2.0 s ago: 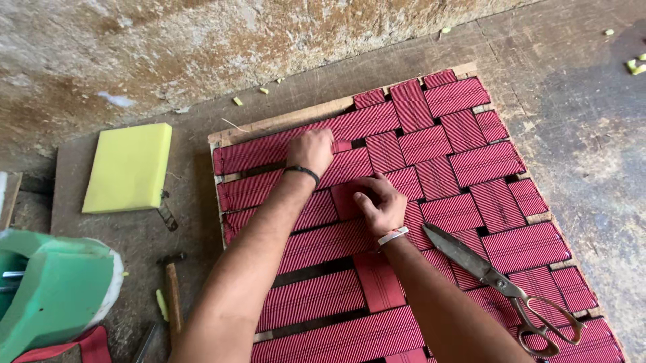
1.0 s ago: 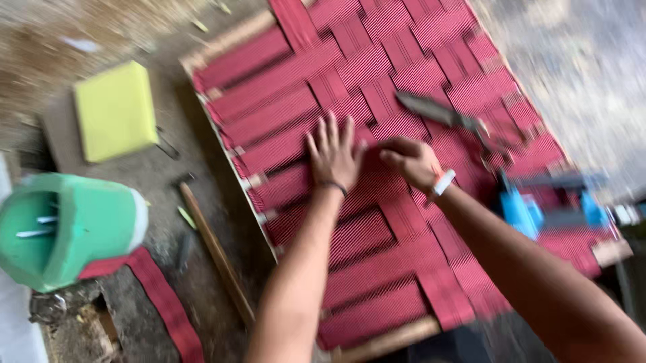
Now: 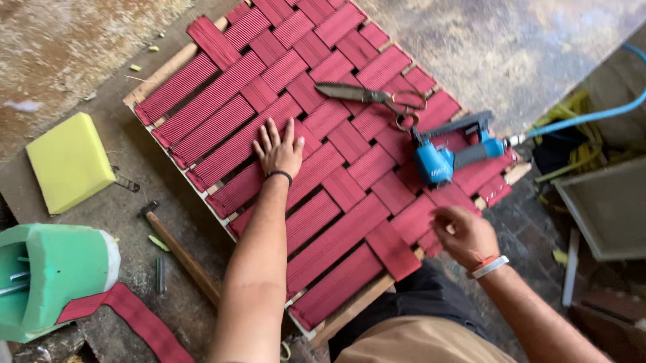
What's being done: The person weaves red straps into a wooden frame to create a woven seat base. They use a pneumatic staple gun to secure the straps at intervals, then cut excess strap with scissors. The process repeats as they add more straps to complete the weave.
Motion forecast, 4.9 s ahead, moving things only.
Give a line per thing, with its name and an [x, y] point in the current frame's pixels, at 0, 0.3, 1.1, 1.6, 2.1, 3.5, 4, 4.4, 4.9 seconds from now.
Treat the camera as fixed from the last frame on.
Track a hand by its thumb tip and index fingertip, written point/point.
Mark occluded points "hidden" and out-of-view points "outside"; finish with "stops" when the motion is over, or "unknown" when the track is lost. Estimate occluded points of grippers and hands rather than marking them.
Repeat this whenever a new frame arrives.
blue pneumatic staple gun: [459, 151] [455, 155] [313, 14] stops
red webbing strap: [306, 143] [306, 143] [306, 143] [324, 164] stops
left hand: [302, 138]/[289, 116] [301, 145]/[289, 124] [320, 152]/[304, 136] [212, 53]/[208, 53] [224, 45]/[218, 37] [232, 51]/[220, 35] [225, 46]/[223, 36] [229, 50]/[223, 36] [225, 47]/[224, 44]
right hand: [435, 227]/[433, 214] [458, 184]/[448, 150] [312, 45]/[312, 18] [314, 47]/[316, 14] stops

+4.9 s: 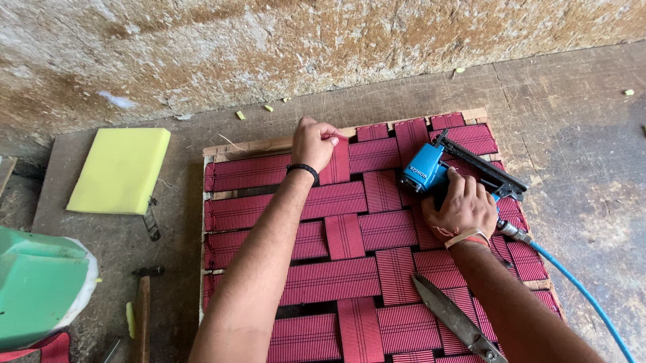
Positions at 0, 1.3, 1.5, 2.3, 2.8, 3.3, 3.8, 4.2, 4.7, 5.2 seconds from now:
blue pneumatic staple gun: [456, 174] [456, 174] [456, 175] [454, 172] [374, 131] [372, 137] [348, 140] [346, 139] [454, 212] [465, 250]
left hand: [337, 138]/[338, 136] [339, 132]/[342, 129] [335, 136]/[337, 127] [339, 136]/[339, 130] [345, 137]/[344, 130] [345, 138]/[341, 124] [338, 143]/[319, 110] [333, 148]/[317, 118] [352, 173]/[335, 141] outside
right hand: [427, 200]/[454, 169] [429, 200]/[456, 170] [429, 200]/[457, 169] [428, 193]/[456, 155] [369, 137]/[382, 144] [373, 141]/[383, 148] [353, 145]/[363, 152] [349, 146]/[362, 157] [434, 236]/[445, 194] [445, 282]/[449, 267]

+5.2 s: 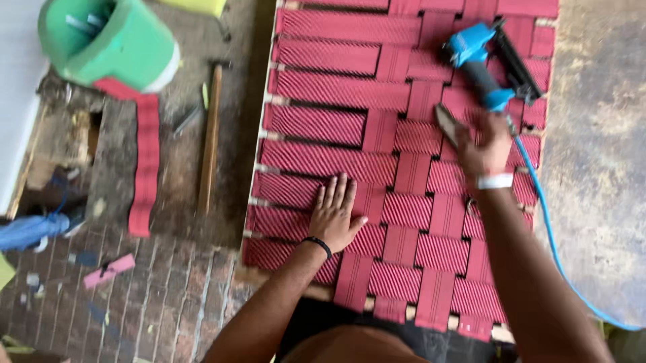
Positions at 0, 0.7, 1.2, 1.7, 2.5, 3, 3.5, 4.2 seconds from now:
red webbing strap: [380, 131] [379, 134] [378, 141] [382, 131] [380, 132] [379, 154] [369, 208] [385, 118]
left hand: [366, 216]/[352, 178] [349, 242]/[354, 246] [379, 210]/[395, 232] [377, 213]/[384, 222] [377, 207]/[375, 216] [363, 286]/[365, 302] [361, 306]/[363, 324] [365, 275]/[358, 271]
right hand: [457, 132]/[465, 121] [369, 267]/[377, 265] [373, 279]/[367, 281] [354, 308]/[350, 302] [379, 290]/[388, 239] [381, 283]/[388, 231] [384, 281]/[389, 231] [379, 283]/[390, 234]

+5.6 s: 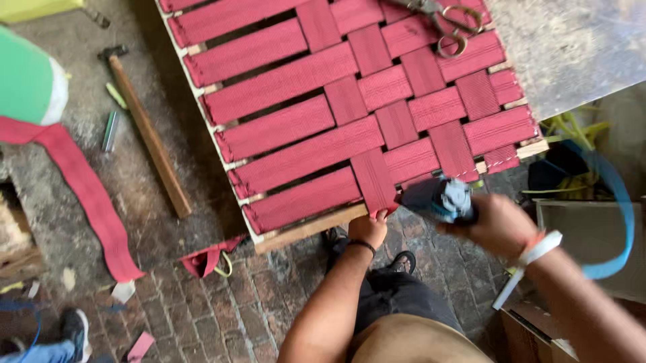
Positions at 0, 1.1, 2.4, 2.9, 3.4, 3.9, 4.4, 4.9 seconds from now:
blue pneumatic staple gun: [449, 202] [418, 231] [415, 237] [472, 178] [485, 119] stops
large metal scissors: [436, 14] [436, 14] [436, 14] [436, 14] [436, 14] outside [479, 160] [432, 193]
left hand: [387, 208]/[382, 207] [387, 206]/[384, 204] [385, 205]/[382, 206] [388, 202]/[378, 197] [372, 208]/[372, 211] [372, 220]/[363, 219] [372, 214]/[362, 216] [375, 209]/[363, 211]
right hand: [440, 227]/[461, 215] [409, 252]/[425, 254] [409, 256]/[424, 254] [469, 199]/[473, 160] [459, 77]/[453, 59] [433, 41]/[432, 31] [496, 155]/[493, 152] [448, 188]/[447, 176]

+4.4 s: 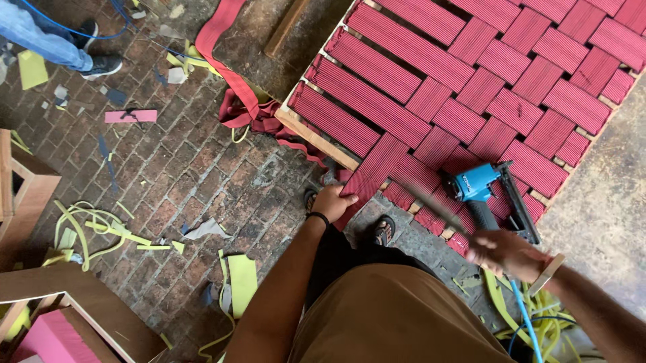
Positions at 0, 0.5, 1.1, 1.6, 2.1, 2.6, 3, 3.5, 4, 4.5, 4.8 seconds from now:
large metal scissors: [454, 224] [405, 211] [394, 206] [486, 90] [518, 106] stops
red webbing strap: hidden hidden [353, 201] [311, 194] [334, 133] [361, 164] [362, 161] [350, 190] [355, 193] [345, 188] [352, 174]
left hand: [356, 198]/[350, 193] [362, 197]/[354, 192] [361, 205]/[351, 198] [314, 186]/[312, 184] [341, 123]/[343, 118] [380, 113]/[383, 109] [399, 113]/[388, 115] [371, 133]/[369, 136] [375, 150]/[361, 148] [373, 156]/[372, 153] [364, 139]/[368, 135]
right hand: [469, 252]/[471, 254] [417, 236]/[426, 234] [401, 228]/[416, 234] [464, 121]/[464, 127] [448, 144]/[457, 132] [369, 168]/[374, 161] [374, 156]/[377, 152] [366, 193]/[362, 190] [371, 192]/[365, 186] [353, 189]/[356, 186] [351, 179]/[374, 176]

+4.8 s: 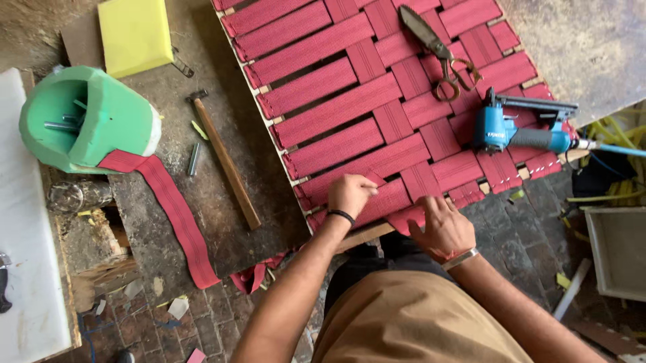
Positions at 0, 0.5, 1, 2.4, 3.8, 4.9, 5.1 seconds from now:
red webbing strap: [406, 219] [365, 145] [392, 220] [382, 188] [361, 133] [363, 138] [367, 145]
left hand: [375, 188]/[372, 182] [357, 128]/[356, 122] [344, 142]/[350, 135] [327, 90]/[324, 91] [308, 29]/[309, 31] [289, 8]/[290, 4] outside
right hand: [410, 223]/[419, 201] [355, 191]/[359, 154] [346, 185]/[363, 159] [329, 135]/[338, 105] [312, 84]/[318, 46] [318, 47]/[321, 22] [291, 37]/outside

